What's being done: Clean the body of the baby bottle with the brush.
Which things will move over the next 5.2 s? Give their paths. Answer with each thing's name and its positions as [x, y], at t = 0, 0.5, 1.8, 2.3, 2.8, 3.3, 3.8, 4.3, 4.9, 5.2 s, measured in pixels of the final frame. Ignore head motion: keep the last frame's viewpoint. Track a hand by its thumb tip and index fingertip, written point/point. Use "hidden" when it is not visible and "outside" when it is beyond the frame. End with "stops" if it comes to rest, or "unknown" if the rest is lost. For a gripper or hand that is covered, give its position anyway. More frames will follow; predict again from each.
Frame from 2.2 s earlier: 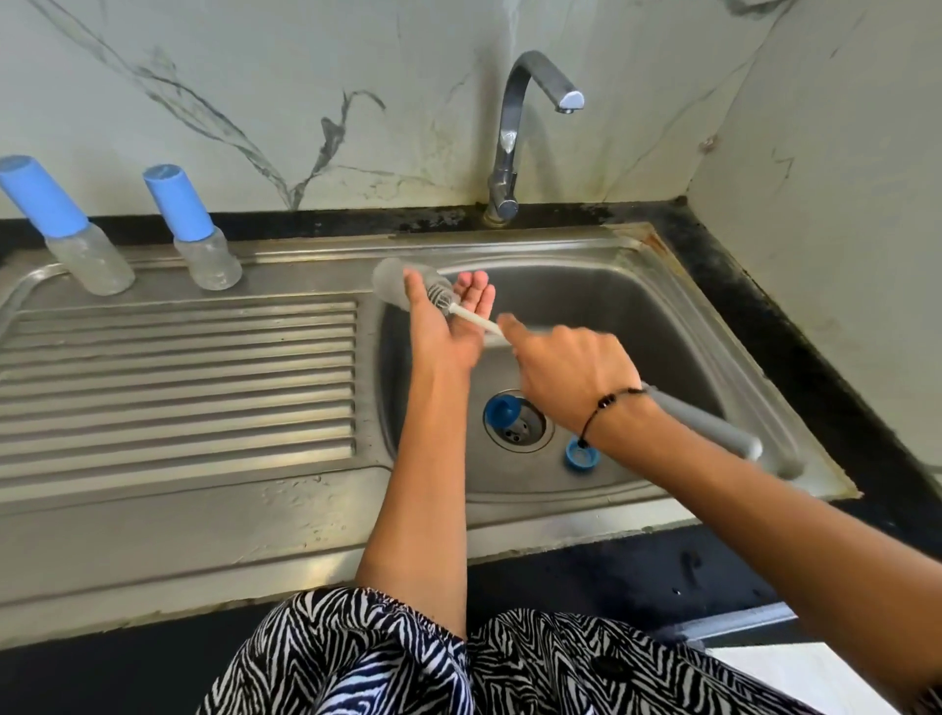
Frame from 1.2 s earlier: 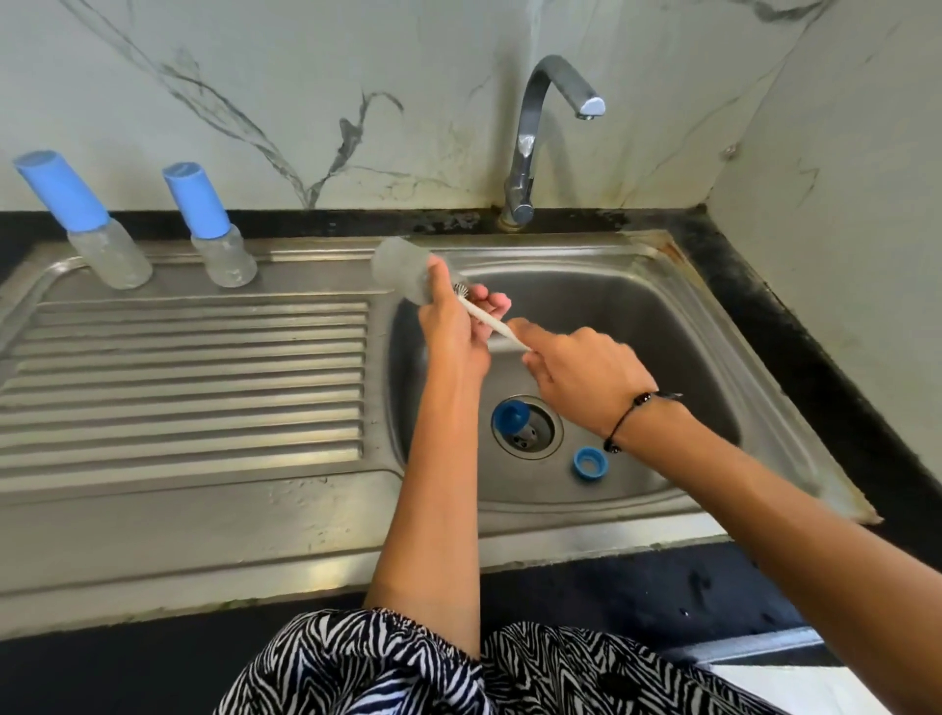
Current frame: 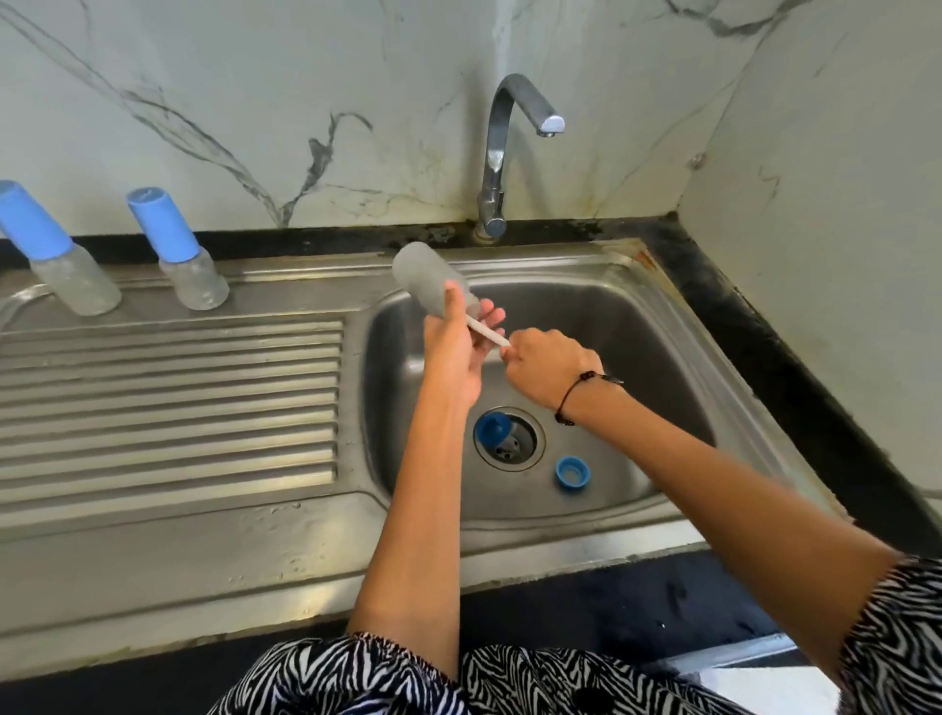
clear baby bottle body: [431, 280] [430, 293] [397, 287] [395, 292] [359, 313] [403, 308] [395, 335] [375, 333] [426, 296] [410, 292]
white and gray bottle brush: [505, 343] [508, 352] [490, 359] [493, 371] [481, 367] [474, 356] [484, 397] [512, 391] [507, 381] [479, 348]
left hand: [452, 282]/[471, 296] [424, 279]/[442, 291] [427, 277]/[414, 284] [428, 287]/[402, 290] [375, 289]/[370, 302] [426, 294]/[424, 304] [406, 314]/[418, 322] [380, 310]/[401, 314] [435, 286]/[457, 288] [425, 285]/[431, 285]
right hand: [508, 347]/[515, 367] [510, 353]/[519, 372] [484, 359]/[507, 385] [487, 374]/[513, 401] [524, 404]/[493, 366] [488, 363]/[456, 337] [491, 402]/[462, 381] [520, 391]/[503, 398] [499, 367]/[487, 387] [482, 342]/[495, 361]

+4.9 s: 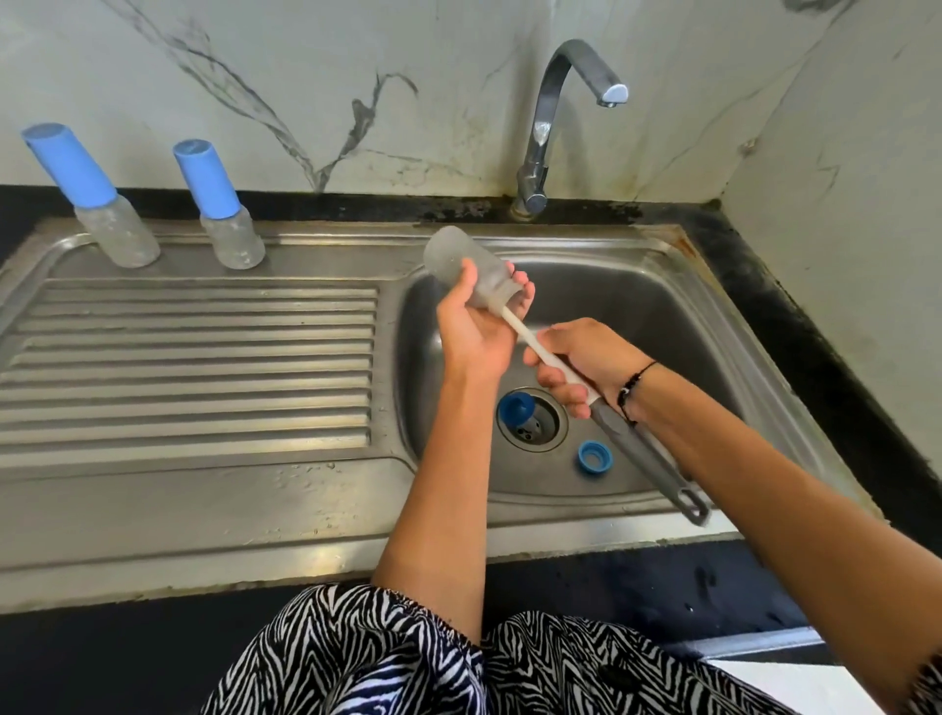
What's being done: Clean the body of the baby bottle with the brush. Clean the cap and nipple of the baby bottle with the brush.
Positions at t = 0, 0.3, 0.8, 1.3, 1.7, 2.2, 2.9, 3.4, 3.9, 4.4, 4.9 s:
clear baby bottle body: [469, 267] [452, 262] [434, 274] [425, 285] [467, 278] [460, 343] [466, 388] [487, 418] stops
white and gray bottle brush: [548, 358] [521, 323] [531, 350] [548, 359] [538, 344] [562, 404] [582, 411] [635, 414] [649, 406] [638, 351] [574, 362]
blue bottle screw ring: [593, 457] [593, 457] [593, 457] [593, 457] [593, 457] [593, 457] [593, 457] [593, 457] [569, 407] [539, 346] [487, 315]
left hand: [481, 257]/[501, 261] [470, 255]/[473, 257] [466, 274]/[441, 272] [449, 279]/[441, 285] [485, 275]/[496, 281] [491, 338]/[467, 350] [482, 402]/[441, 397] [589, 430]/[582, 410] [605, 450]/[600, 430] [521, 329]/[534, 337] [477, 306]/[498, 305]
right hand: [540, 343]/[528, 363] [525, 317]/[535, 337] [543, 344]/[549, 378] [586, 405]/[585, 397] [546, 337]/[554, 347] [568, 402]/[574, 422] [596, 411]/[597, 417] [651, 410]/[648, 410] [666, 405]/[660, 406] [650, 351]/[653, 367] [585, 356]/[587, 371]

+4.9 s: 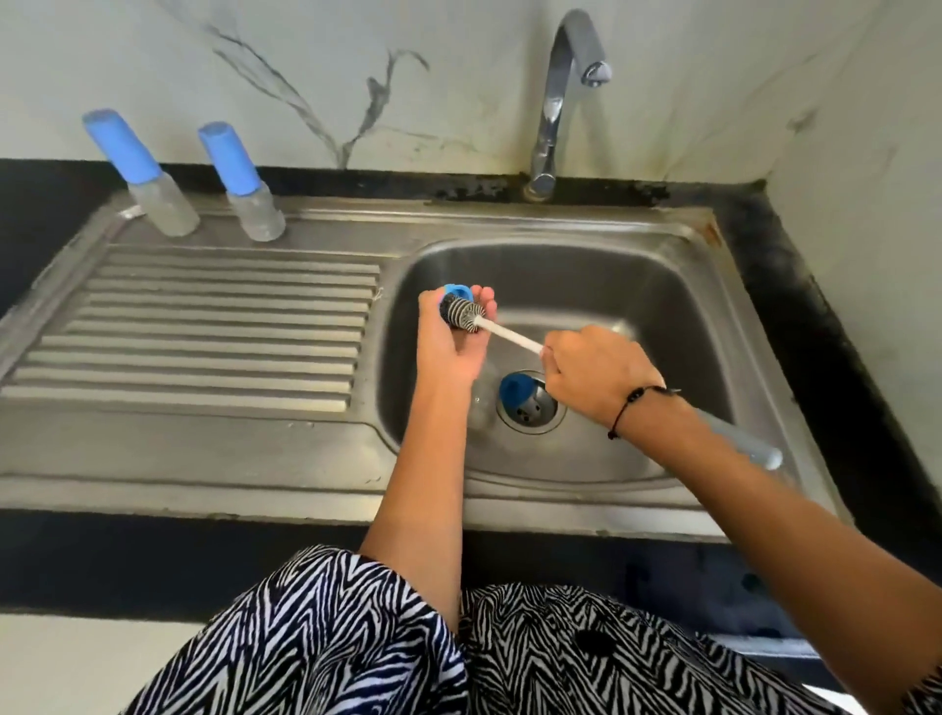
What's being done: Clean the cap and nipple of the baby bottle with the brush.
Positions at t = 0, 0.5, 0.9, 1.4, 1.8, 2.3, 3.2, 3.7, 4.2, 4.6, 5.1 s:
white and gray bottle brush: [539, 349] [514, 341] [527, 340] [535, 327] [532, 348] [521, 362] [540, 336] [544, 337] [524, 347] [519, 359] [518, 337]
blue bottle screw ring: [458, 298] [457, 285] [459, 287] [468, 279] [458, 302] [451, 310] [482, 284] [484, 288] [471, 307] [441, 313] [432, 291]
left hand: [455, 288]/[475, 288] [444, 267]/[475, 275] [411, 249]/[463, 251] [410, 247]/[455, 258] [405, 283]/[463, 267] [397, 285]/[463, 261] [426, 266]/[472, 265] [449, 262]/[476, 276] [470, 282]/[458, 286] [435, 310]/[438, 302] [426, 274]/[439, 280]
right hand: [549, 345]/[553, 359] [529, 352]/[525, 370] [543, 354]/[539, 368] [542, 325]/[549, 354] [539, 343]/[541, 358] [528, 353]/[530, 383] [543, 327]/[555, 368] [547, 329]/[558, 358] [529, 338]/[541, 359] [549, 382]/[547, 383] [547, 347]/[538, 326]

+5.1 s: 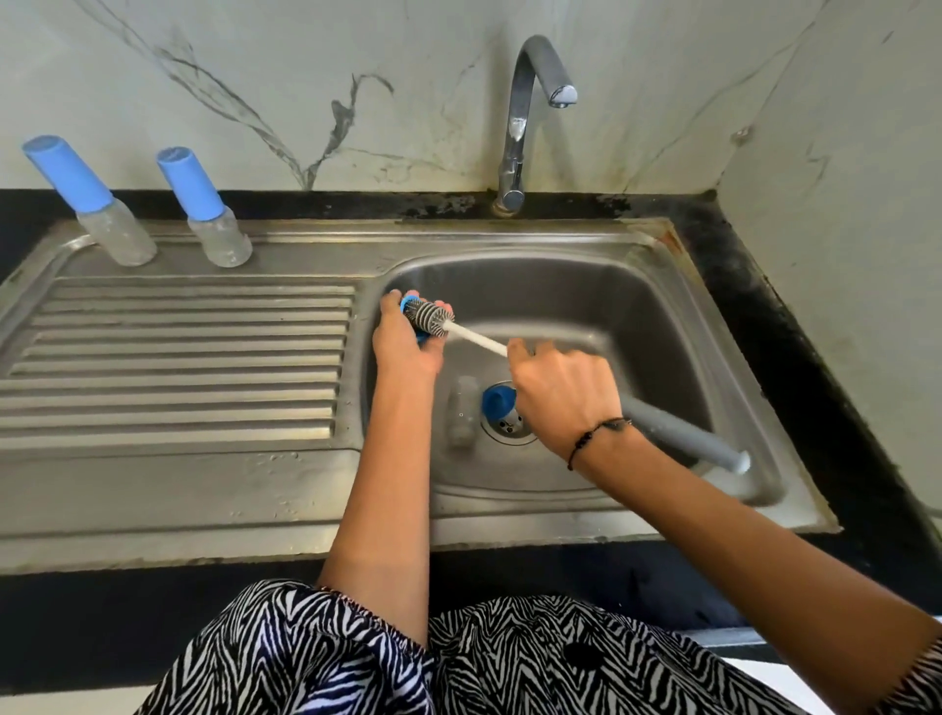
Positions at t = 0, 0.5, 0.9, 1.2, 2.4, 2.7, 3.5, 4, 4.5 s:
white and gray bottle brush: [505, 351] [505, 337] [506, 344] [523, 368] [566, 389] [574, 383] [578, 368] [571, 355] [537, 353]
blue bottle screw ring: [414, 310] [408, 287] [422, 299] [425, 324] [495, 430] [508, 450] stops
clear bottle nipple: hidden hidden hidden hidden hidden hidden hidden [470, 332] [436, 335]
left hand: [406, 293]/[421, 298] [401, 268]/[419, 271] [415, 273]/[422, 273] [415, 295]/[421, 310] [527, 441]/[525, 429] [525, 412]/[525, 417] [547, 385]/[544, 382] [470, 344]/[474, 329] [438, 329]/[439, 325]
right hand: [535, 359]/[523, 339] [513, 335]/[514, 346] [513, 342]/[495, 359] [530, 375]/[521, 389] [572, 389]/[572, 404] [579, 385]/[575, 398] [584, 366]/[574, 380] [577, 354]/[572, 371] [557, 349]/[550, 344]

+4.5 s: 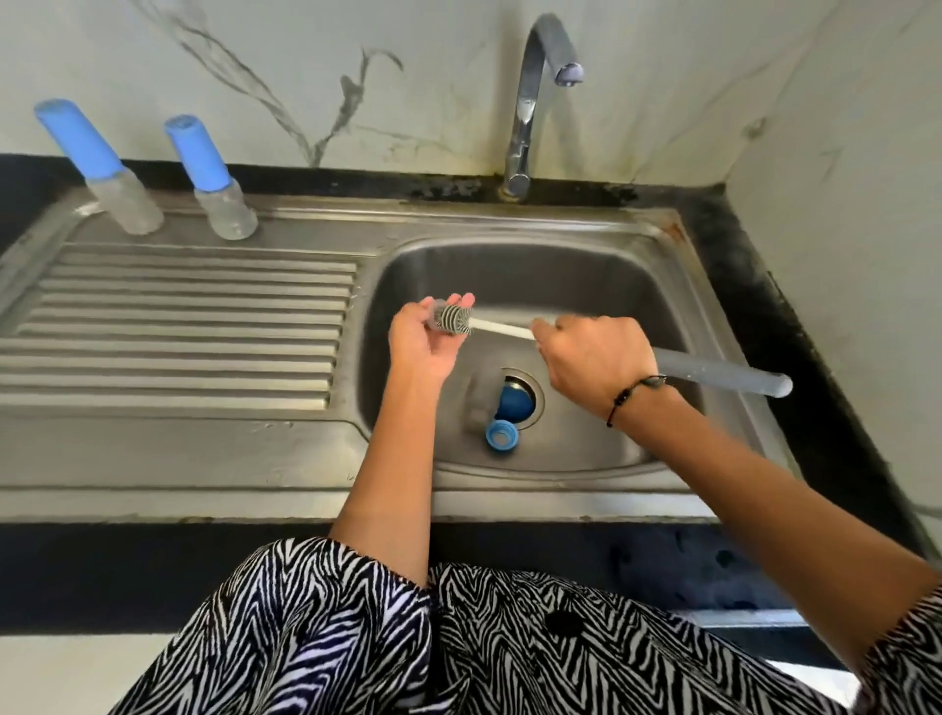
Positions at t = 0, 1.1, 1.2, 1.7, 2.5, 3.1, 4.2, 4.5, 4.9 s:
white and gray bottle brush: [531, 335] [522, 321] [520, 319] [524, 317] [515, 339] [527, 363] [552, 352] [584, 358] [593, 364]
clear bottle nipple: [433, 314] [418, 295] [417, 294] [416, 289] [417, 296] hidden [434, 312] [456, 350] [483, 397]
left hand: [435, 309]/[436, 304] [449, 280]/[455, 278] [443, 277]/[444, 263] [452, 267]/[452, 273] [449, 291]/[446, 284] [436, 285]/[425, 269] [442, 315]/[448, 315] [525, 387]/[521, 389] [543, 439]/[533, 444]
right hand: [551, 331]/[545, 326] [553, 347]/[550, 327] [529, 332]/[528, 323] [533, 324]/[542, 326] [519, 339]/[521, 334] [513, 354]/[490, 378] [562, 354]/[547, 370] [588, 357]/[598, 373] [596, 364]/[606, 381]

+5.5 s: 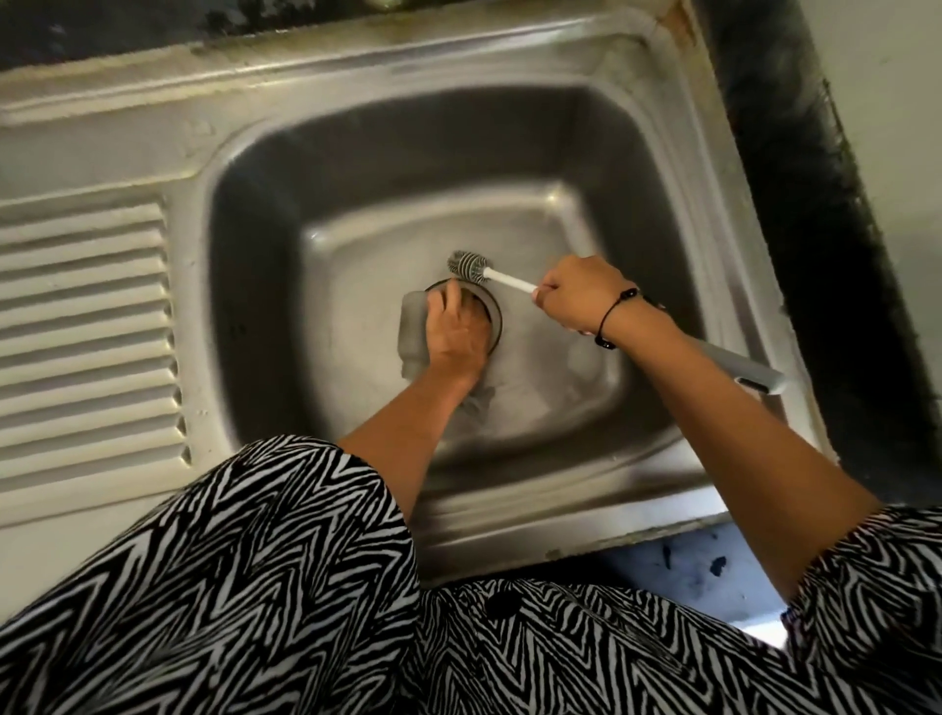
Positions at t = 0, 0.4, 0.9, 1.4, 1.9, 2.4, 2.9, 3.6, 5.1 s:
white and gray bottle brush: [536, 290] [543, 275] [496, 305] [407, 421] [431, 396] [441, 367] [468, 340] [478, 350] [423, 344]
blue bottle cap: [474, 305] [481, 286] [327, 274] [273, 344] [298, 318] [319, 307] [349, 299] [366, 302] [321, 291]
left hand: [472, 319]/[469, 302] [490, 286]/[457, 276] [302, 231]/[321, 241] [251, 287]/[293, 265] [244, 283]/[289, 276] [287, 262]/[314, 272] [319, 248]/[338, 266] [352, 245]/[364, 256] [306, 246]/[317, 248]
right hand: [536, 288]/[547, 311] [541, 271]/[559, 296] [509, 298]/[522, 344] [415, 414]/[436, 437] [429, 409]/[460, 405] [444, 378]/[474, 374] [464, 344]/[496, 342] [473, 346]/[506, 336] [412, 337]/[451, 338]

